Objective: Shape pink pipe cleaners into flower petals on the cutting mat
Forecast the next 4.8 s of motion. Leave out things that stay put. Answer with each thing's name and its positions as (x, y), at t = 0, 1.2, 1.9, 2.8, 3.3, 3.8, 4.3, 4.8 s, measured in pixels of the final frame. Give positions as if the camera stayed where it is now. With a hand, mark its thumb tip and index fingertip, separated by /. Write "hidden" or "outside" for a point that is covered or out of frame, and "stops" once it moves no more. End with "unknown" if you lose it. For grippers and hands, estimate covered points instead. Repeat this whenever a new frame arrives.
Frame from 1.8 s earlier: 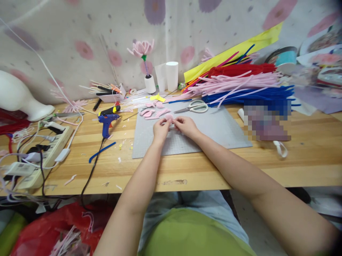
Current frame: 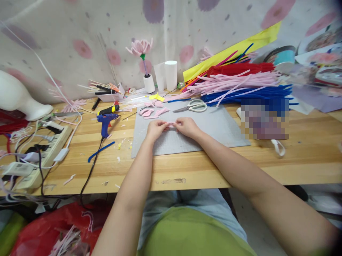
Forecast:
left hand: (171, 122)/(169, 124) (172, 122)/(170, 118) (170, 123)/(169, 126) (168, 119)/(169, 122) (170, 119)/(170, 122) (170, 122)/(171, 126) (169, 120)/(171, 123) (164, 119)/(167, 122)
right hand: (174, 124)/(175, 128) (174, 121)/(174, 123) (175, 119)/(175, 122) (173, 119)/(174, 122) (174, 119)/(174, 121) (175, 119)/(175, 121) (174, 122)/(174, 125) (171, 121)/(171, 125)

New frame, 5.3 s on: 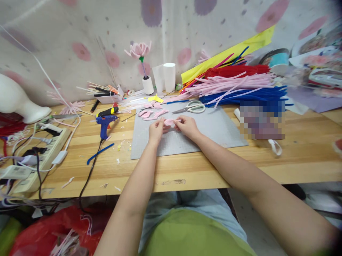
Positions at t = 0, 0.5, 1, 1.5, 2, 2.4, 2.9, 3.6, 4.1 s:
left hand: (165, 118)/(169, 122) (169, 121)/(171, 122) (175, 128)/(171, 119) (167, 121)/(163, 116) (165, 122)/(167, 121) (158, 118)/(164, 120) (161, 121)/(164, 122) (163, 119)/(164, 123) (165, 120)/(166, 123)
right hand: (174, 121)/(173, 124) (174, 121)/(175, 127) (174, 121)/(175, 126) (175, 122)/(176, 127) (172, 126)/(173, 129) (173, 125)/(174, 129) (173, 128)/(174, 130) (172, 127)/(173, 130) (170, 126)/(172, 129)

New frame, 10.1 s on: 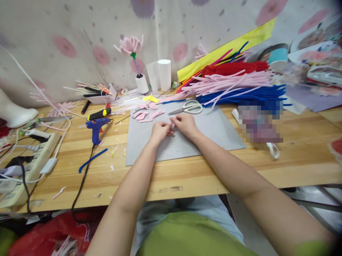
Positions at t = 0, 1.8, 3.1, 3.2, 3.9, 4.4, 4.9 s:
pink pipe cleaner petal: (173, 123) (176, 123) (178, 118) (175, 120) (175, 119) (176, 119) (174, 124)
pink pipe cleaner petal: hidden (139, 112) (174, 125) (168, 124) stops
left hand: (173, 123)/(172, 128) (142, 111)/(137, 105) (178, 126)/(177, 129) (176, 127)/(176, 130) (176, 128)/(175, 131) (178, 128)/(177, 131) (177, 127)/(179, 132)
right hand: (171, 118)/(173, 123) (175, 122)/(176, 119) (176, 118)/(177, 115) (173, 122)/(175, 118) (171, 125)/(175, 122) (174, 126)/(175, 122) (171, 125)/(172, 123)

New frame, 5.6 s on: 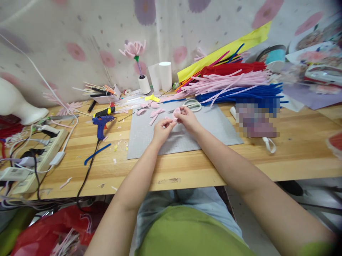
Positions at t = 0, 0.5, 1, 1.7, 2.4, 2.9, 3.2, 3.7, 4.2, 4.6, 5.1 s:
pink pipe cleaner petal: (177, 112) (176, 113) (168, 122) (172, 116) (171, 116) (175, 117) (176, 118) (175, 117) (172, 118) (174, 120) (171, 118)
pink pipe cleaner petal: (170, 122) (168, 120) (167, 119) (165, 117) (165, 117) (168, 119) (170, 122) (166, 118) (164, 119) (166, 119) (172, 126)
right hand: (173, 114)/(177, 111) (170, 115)/(174, 114) (171, 116)/(175, 115) (174, 116)/(174, 113) (173, 116)/(174, 116) (169, 119)/(168, 117) (169, 124)/(169, 122) (167, 118)/(167, 114) (170, 114)/(169, 117) (171, 111)/(168, 116) (168, 118)/(169, 120)

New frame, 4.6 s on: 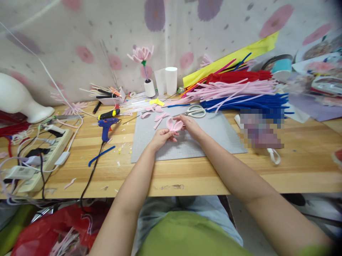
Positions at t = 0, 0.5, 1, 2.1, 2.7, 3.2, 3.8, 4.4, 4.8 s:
pink pipe cleaner petal: (170, 124) (177, 131) (169, 123) (181, 133) (180, 132) (180, 131) (179, 138) stops
right hand: (177, 118)/(173, 121) (173, 124)/(174, 125) (178, 121)/(177, 126) (177, 124)/(177, 123) (174, 123)/(174, 125) (174, 123)/(175, 125) (173, 127)/(173, 125) stops

